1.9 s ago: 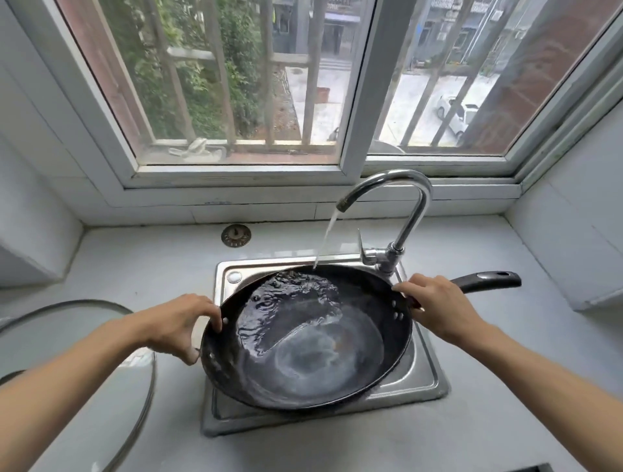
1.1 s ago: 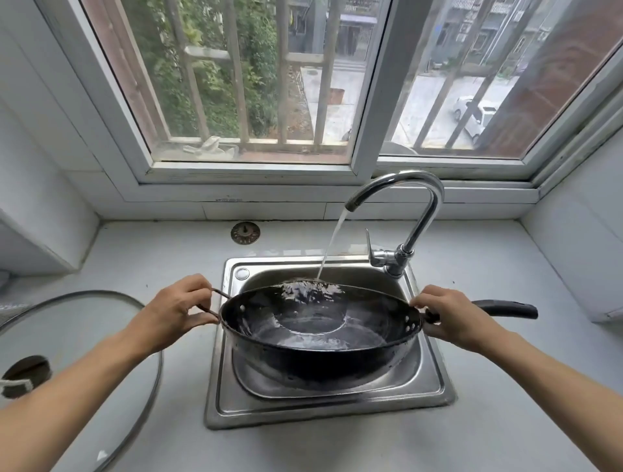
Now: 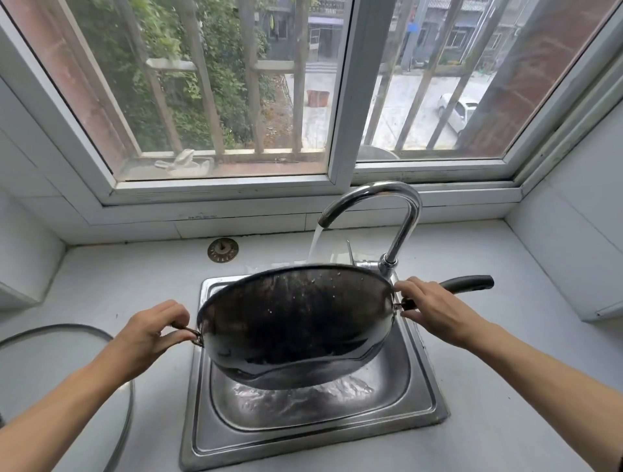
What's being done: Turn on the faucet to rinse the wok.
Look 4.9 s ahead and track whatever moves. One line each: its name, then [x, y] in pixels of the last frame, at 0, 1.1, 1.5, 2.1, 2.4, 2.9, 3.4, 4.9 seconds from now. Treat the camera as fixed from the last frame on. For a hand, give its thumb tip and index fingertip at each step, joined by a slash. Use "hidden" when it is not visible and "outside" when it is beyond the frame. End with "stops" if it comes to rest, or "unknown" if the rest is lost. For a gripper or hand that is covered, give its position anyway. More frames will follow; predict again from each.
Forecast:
black wok: [297, 326] [298, 313] [300, 310] [312, 303] [318, 303] [306, 297] [285, 298] [323, 296]
left hand: [196, 331]/[181, 328] [205, 312]/[191, 315] [208, 309]/[197, 308] [225, 288]/[214, 287] [233, 285]/[223, 283] [218, 286]/[207, 285] [191, 300]/[183, 298] [239, 277]/[230, 275]
right hand: [403, 316]/[394, 289] [393, 305]/[380, 272] [391, 308]/[382, 273] [400, 311]/[394, 278] [406, 314]/[399, 280] [394, 304]/[388, 269] [376, 293]/[364, 260] [414, 308]/[406, 273]

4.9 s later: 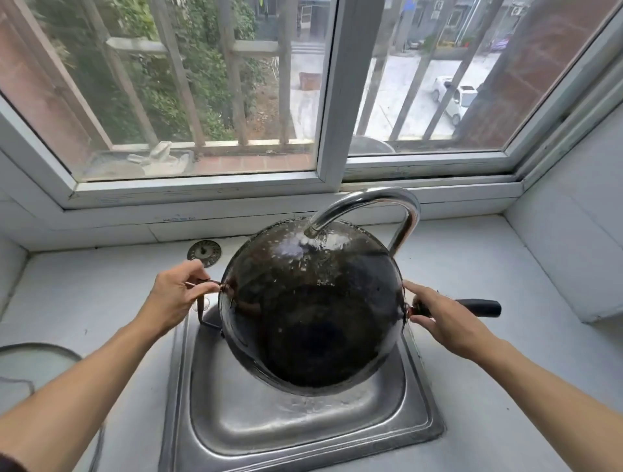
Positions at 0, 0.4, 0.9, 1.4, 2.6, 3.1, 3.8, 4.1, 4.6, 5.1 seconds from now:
black wok: [311, 308] [328, 309] [315, 319] [293, 363] [284, 378] [282, 382] [284, 381] [283, 384] [278, 345] [283, 310]
left hand: [218, 288]/[208, 287] [235, 283]/[224, 281] [213, 304]/[202, 300] [177, 361]/[161, 350] [175, 386]/[155, 383] [164, 424]/[171, 372] [176, 402]/[217, 329] [175, 404]/[212, 321] [154, 390]/[172, 292] [173, 354]/[186, 272]
right hand: [409, 318]/[401, 280] [427, 329]/[419, 291] [414, 334]/[408, 297] [404, 350]/[399, 333] [392, 355]/[374, 326] [388, 364]/[371, 334] [395, 359]/[369, 331] [402, 361]/[372, 332] [403, 343]/[379, 303] [393, 324]/[374, 286]

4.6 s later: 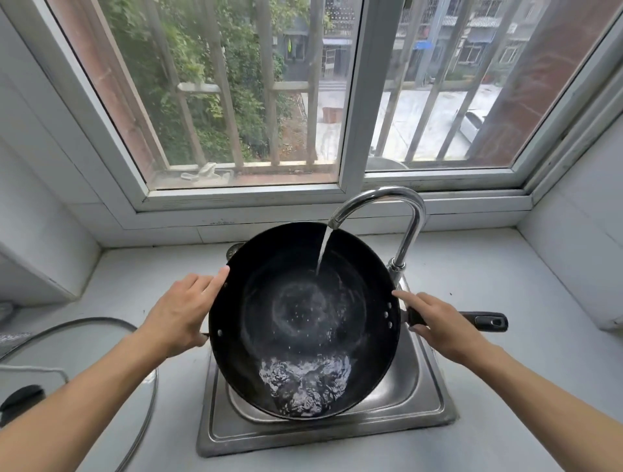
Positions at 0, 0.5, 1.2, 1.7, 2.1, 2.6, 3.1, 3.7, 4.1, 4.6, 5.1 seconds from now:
black wok: [305, 320] [309, 295] [308, 312] [310, 304] [323, 292] [344, 293] [356, 294] [322, 294] [302, 295] [289, 295] [273, 294]
left hand: [203, 350]/[221, 271] [217, 328]/[230, 260] [214, 341]/[223, 283] [217, 320]/[226, 277] [229, 304]/[241, 265] [262, 283]/[265, 255] [278, 273]/[280, 251] [230, 311]/[238, 268] [214, 330]/[215, 280] [208, 346]/[199, 292] [196, 356]/[184, 299]
right hand: [414, 327]/[392, 290] [406, 314]/[388, 278] [407, 336]/[391, 292] [408, 339]/[398, 298] [413, 330]/[409, 292] [430, 344]/[428, 304] [440, 351]/[442, 308] [416, 331]/[410, 289] [402, 313]/[391, 276] [392, 298]/[376, 263] [380, 283]/[358, 253]

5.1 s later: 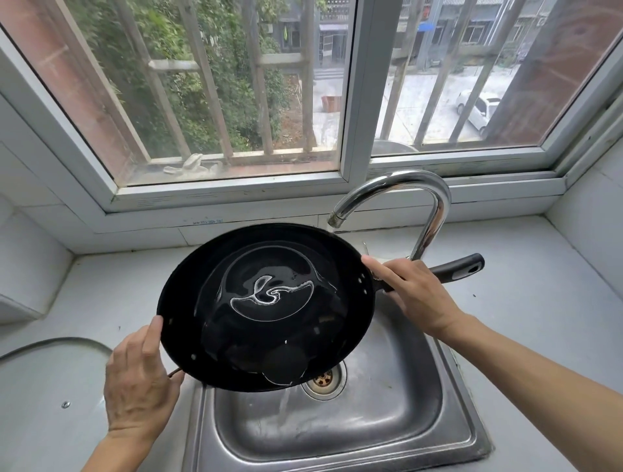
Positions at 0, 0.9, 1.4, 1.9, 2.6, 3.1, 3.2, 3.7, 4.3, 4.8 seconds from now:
black wok: [266, 308] [274, 320] [282, 341] [308, 350] [307, 383] stops
left hand: [177, 381]/[157, 318] [183, 402]/[170, 312] [178, 387]/[175, 302] [189, 380]/[213, 295] [193, 403]/[221, 323] [195, 410]/[216, 328] [197, 408]/[214, 325] [202, 403]/[216, 318] [206, 398]/[217, 321] [204, 397]/[219, 327]
right hand: [393, 289]/[367, 255] [400, 297]/[380, 266] [413, 307]/[391, 278] [445, 324]/[432, 290] [423, 356]/[408, 327] [417, 362]/[401, 336] [418, 361]/[398, 334] [360, 293]/[357, 260] [356, 269]/[368, 242] [363, 282]/[370, 251]

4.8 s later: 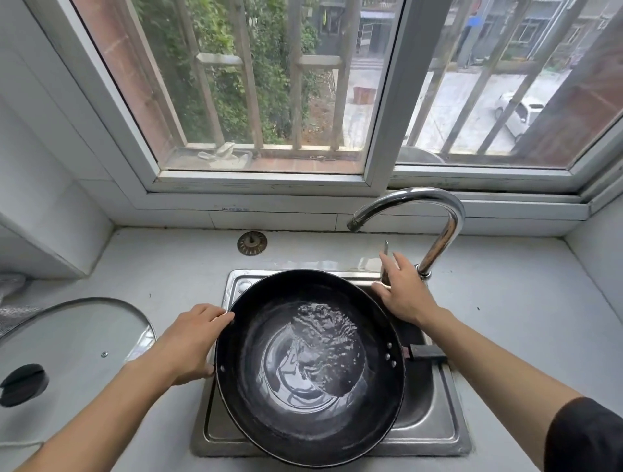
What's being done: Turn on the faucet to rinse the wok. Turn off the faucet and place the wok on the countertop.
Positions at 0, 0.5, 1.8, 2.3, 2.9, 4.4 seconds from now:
black wok: [311, 368] [309, 366] [320, 392] [319, 382] [315, 384] [312, 398]
left hand: [221, 364]/[239, 306] [188, 390]/[220, 352] [184, 380]/[203, 382] [176, 368]/[197, 367] [181, 355]/[203, 356] [152, 389]/[180, 381]
right hand: [373, 283]/[382, 254] [408, 368]/[393, 336] [448, 378]/[419, 363] [456, 365]/[421, 349] [447, 369]/[418, 350] [454, 388]/[428, 367]

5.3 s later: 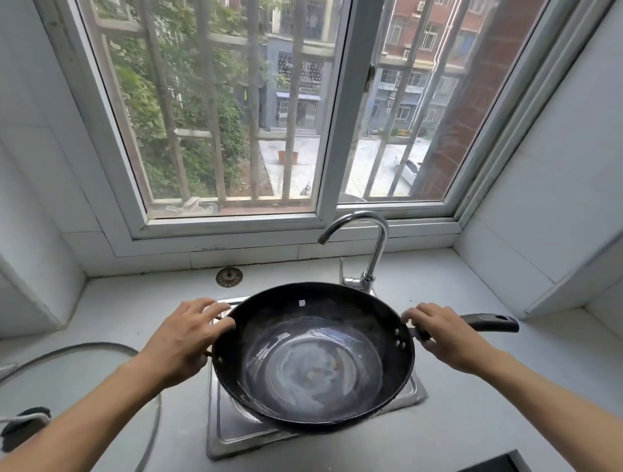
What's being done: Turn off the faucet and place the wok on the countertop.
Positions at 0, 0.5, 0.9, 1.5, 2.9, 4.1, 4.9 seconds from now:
black wok: [312, 356] [342, 379] [415, 448] outside hidden hidden hidden
left hand: [180, 368]/[223, 335] [218, 380]/[265, 323] [280, 455]/[322, 391] [424, 445]/[471, 420] unknown
right hand: [418, 333]/[403, 324] [465, 363]/[445, 345] [552, 425]/[529, 403] outside unknown

